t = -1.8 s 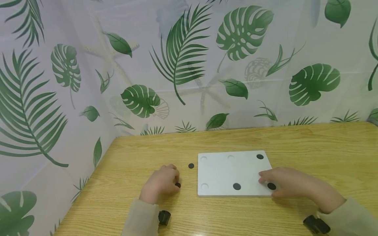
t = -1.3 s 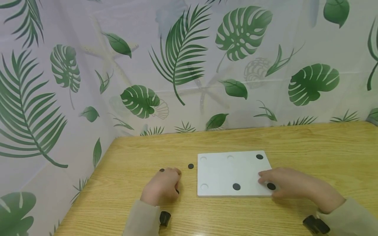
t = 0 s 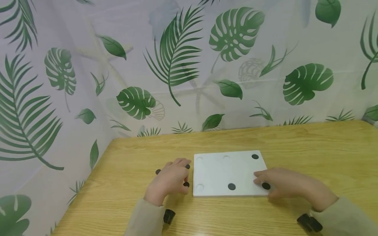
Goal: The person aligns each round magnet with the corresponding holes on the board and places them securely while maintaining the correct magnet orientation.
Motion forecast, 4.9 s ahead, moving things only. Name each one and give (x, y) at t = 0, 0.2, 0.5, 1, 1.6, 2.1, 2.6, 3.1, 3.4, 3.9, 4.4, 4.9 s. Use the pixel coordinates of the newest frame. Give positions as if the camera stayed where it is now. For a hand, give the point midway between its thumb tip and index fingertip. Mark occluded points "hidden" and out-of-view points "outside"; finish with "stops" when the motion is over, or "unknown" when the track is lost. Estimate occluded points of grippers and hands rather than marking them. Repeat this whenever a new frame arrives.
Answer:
round black magnet: (186, 184) (190, 179) (201, 167) (215, 160) (226, 157) (227, 158) (217, 161) (219, 158) (221, 159) (228, 158) stops
left hand: (190, 180) (194, 176) (203, 165) (216, 159) (226, 155) (228, 154) (227, 154) (222, 155) (223, 155) (229, 154) stops

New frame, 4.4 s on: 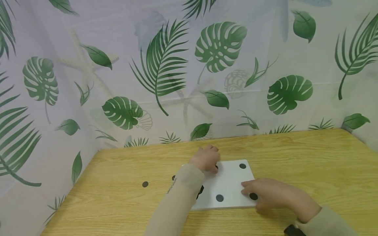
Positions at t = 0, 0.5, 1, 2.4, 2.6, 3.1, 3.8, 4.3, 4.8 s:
round black magnet: (174, 178) hidden hidden (175, 176) (175, 177) (174, 179) (182, 194) (187, 198) (188, 198)
left hand: (219, 164) (216, 164) (203, 167) (180, 173) (180, 174) (181, 174) (185, 189) (190, 192) (191, 192)

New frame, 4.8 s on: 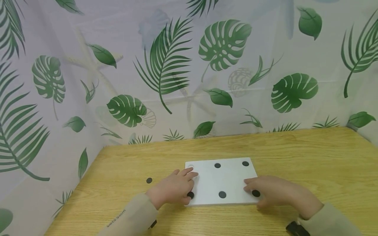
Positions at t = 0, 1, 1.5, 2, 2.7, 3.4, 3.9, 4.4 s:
round black magnet: (149, 180) (149, 180) (149, 180) (149, 180) (149, 180) (151, 180) (162, 177) hidden
left hand: (194, 189) (192, 189) (186, 184) (173, 179) (161, 176) (157, 176) (168, 173) unknown

